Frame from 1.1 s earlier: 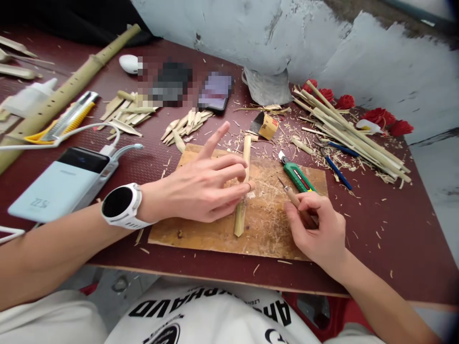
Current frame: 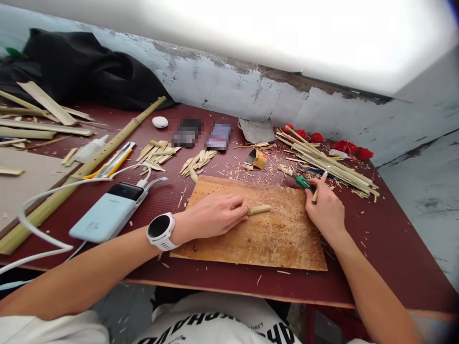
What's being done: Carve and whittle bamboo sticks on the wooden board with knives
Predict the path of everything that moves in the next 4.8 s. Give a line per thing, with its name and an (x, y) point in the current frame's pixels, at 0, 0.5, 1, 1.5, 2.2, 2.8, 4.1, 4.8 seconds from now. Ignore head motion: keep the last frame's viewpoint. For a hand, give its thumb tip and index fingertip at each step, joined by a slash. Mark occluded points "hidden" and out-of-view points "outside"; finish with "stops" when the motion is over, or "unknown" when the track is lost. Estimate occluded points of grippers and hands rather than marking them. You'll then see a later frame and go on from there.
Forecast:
flat bamboo strip: (229, 214) (221, 216) (220, 214) (228, 219) (237, 227) stops
wooden-handled carving knife: (318, 188) (312, 212) (268, 181) (264, 183) (258, 185) (254, 185) hidden hidden
green utility knife: (305, 183) (310, 192) stops
left hand: (247, 218)/(240, 215) (240, 201)/(234, 202) (241, 199)/(237, 197) (243, 201)/(236, 195) (249, 215)/(243, 179) (248, 216)/(244, 182) (287, 166)/(277, 183) (273, 162)/(268, 164)
right hand: (306, 191)/(308, 182) (302, 205)/(291, 202) (274, 153)/(277, 186) (273, 150)/(271, 180) (269, 148)/(274, 181) (260, 152)/(269, 183) unknown

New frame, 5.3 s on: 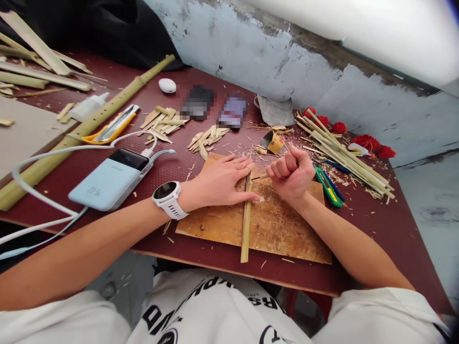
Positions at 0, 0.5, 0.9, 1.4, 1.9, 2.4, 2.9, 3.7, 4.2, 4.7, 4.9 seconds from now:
flat bamboo strip: (247, 214) (246, 213) (246, 213) (246, 212) (247, 212) (247, 209) (247, 209) (238, 199) (229, 182) stops
wooden-handled carving knife: (274, 174) (275, 173) (275, 174) (275, 172) (281, 172) (275, 182) (274, 184) (283, 181) (278, 190) (275, 191) (275, 192)
left hand: (261, 201)/(256, 165) (261, 201)/(256, 165) (261, 202)/(256, 165) (262, 200)/(256, 165) (262, 201)/(255, 165) (261, 200)/(255, 166) (260, 199)/(255, 165) (256, 188)/(244, 180) (244, 182)/(245, 182) stops
right hand: (291, 145)/(298, 170) (292, 145)/(298, 171) (290, 145)/(299, 171) (290, 146)/(298, 170) (274, 164)/(288, 163) (265, 186)/(260, 176) (265, 188)/(261, 177) (279, 184)/(271, 168) (276, 196)/(262, 178) (275, 199)/(261, 180) (276, 202)/(261, 181)

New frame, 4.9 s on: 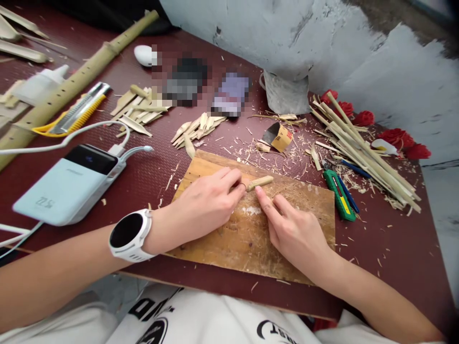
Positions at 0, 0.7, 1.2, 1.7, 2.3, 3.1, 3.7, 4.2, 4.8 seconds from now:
flat bamboo strip: (217, 197) (233, 175) (243, 172) (243, 171) (242, 171) (244, 170) (244, 170) (229, 180) (220, 194)
wooden-handled carving knife: (275, 204) (281, 193) (271, 199) (270, 203) (269, 202) (269, 202) (269, 204) (288, 194) (284, 198)
left hand: (237, 194)/(238, 193) (230, 190)/(245, 190) (246, 213)/(254, 179) (244, 213)/(254, 178) (244, 213)/(255, 178) (243, 213)/(253, 178) (244, 214)/(256, 177) (238, 190)/(238, 189) (250, 209)/(245, 205)
right hand: (275, 215)/(258, 189) (287, 201)/(267, 183) (273, 204)/(252, 193) (271, 208)/(250, 195) (269, 205)/(248, 194) (268, 205)/(249, 194) (269, 210)/(251, 196) (279, 195)/(277, 185) (267, 221)/(258, 206)

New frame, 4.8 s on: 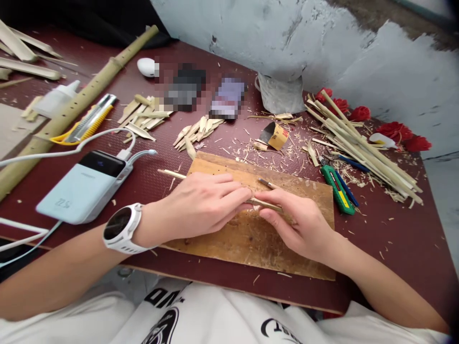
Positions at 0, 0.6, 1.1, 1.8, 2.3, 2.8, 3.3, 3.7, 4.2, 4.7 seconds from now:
flat bamboo strip: (219, 190) (222, 200) (222, 203) (213, 198) (217, 206) (225, 207) (229, 195) (218, 185) (218, 195) (221, 193)
left hand: (247, 203)/(242, 200) (254, 210)/(242, 204) (254, 213)/(239, 215) (252, 225)/(239, 221) (263, 235)/(235, 239) (276, 245)/(241, 249) (269, 223)/(247, 221) (257, 202)/(248, 200) (255, 203)/(243, 210) (257, 207)/(251, 200)
right hand: (263, 214)/(254, 200) (265, 207)/(253, 202) (269, 215)/(255, 207) (247, 232)/(263, 229) (243, 261)/(245, 274) (241, 277)/(253, 290) (246, 251)/(255, 255) (269, 207)/(261, 193) (268, 208)/(264, 202) (268, 207)/(269, 202)

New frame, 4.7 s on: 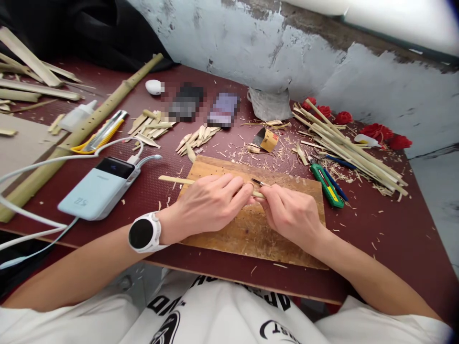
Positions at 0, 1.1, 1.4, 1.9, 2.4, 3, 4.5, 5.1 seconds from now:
flat bamboo strip: (218, 187) (218, 195) (219, 197) (218, 194) (220, 196) (221, 188) (227, 187) (224, 224)
wooden-handled carving knife: (273, 190) (273, 190) (273, 190) (273, 190) (273, 190) (273, 190) (295, 186) (280, 204)
left hand: (250, 198)/(244, 193) (246, 193)/(238, 203) (250, 195)/(237, 202) (255, 199)/(239, 201) (250, 196)/(240, 201) (255, 198)/(246, 190) (240, 199)/(246, 196) (247, 203)/(247, 195)
right hand: (260, 198)/(261, 195) (250, 200)/(264, 205) (253, 198)/(265, 207) (261, 194)/(266, 201) (265, 195)/(266, 204) (262, 195)/(266, 195) (286, 186)/(285, 183) (276, 207)/(266, 192)

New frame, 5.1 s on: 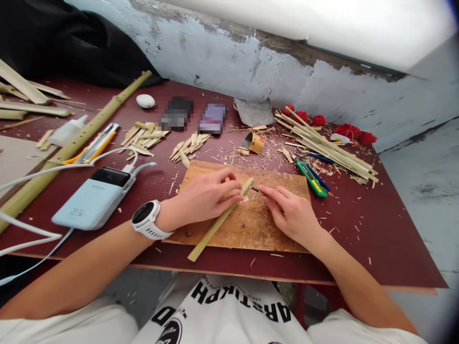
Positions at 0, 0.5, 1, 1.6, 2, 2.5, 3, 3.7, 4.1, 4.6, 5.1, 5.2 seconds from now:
flat bamboo strip: (222, 219) (227, 221) (229, 220) (228, 220) (228, 221) (230, 219) (224, 215) (230, 212) (217, 206) (217, 190) (220, 209) (220, 210)
left hand: (241, 198)/(240, 191) (240, 201)/(250, 185) (241, 203)/(251, 181) (241, 202)/(251, 182) (242, 202)/(252, 182) (241, 212)/(246, 177) (235, 205)/(239, 193) (243, 214)/(242, 176) (237, 201)/(233, 198) (227, 192)/(231, 191) (233, 200)/(234, 200) (233, 199)/(233, 199)

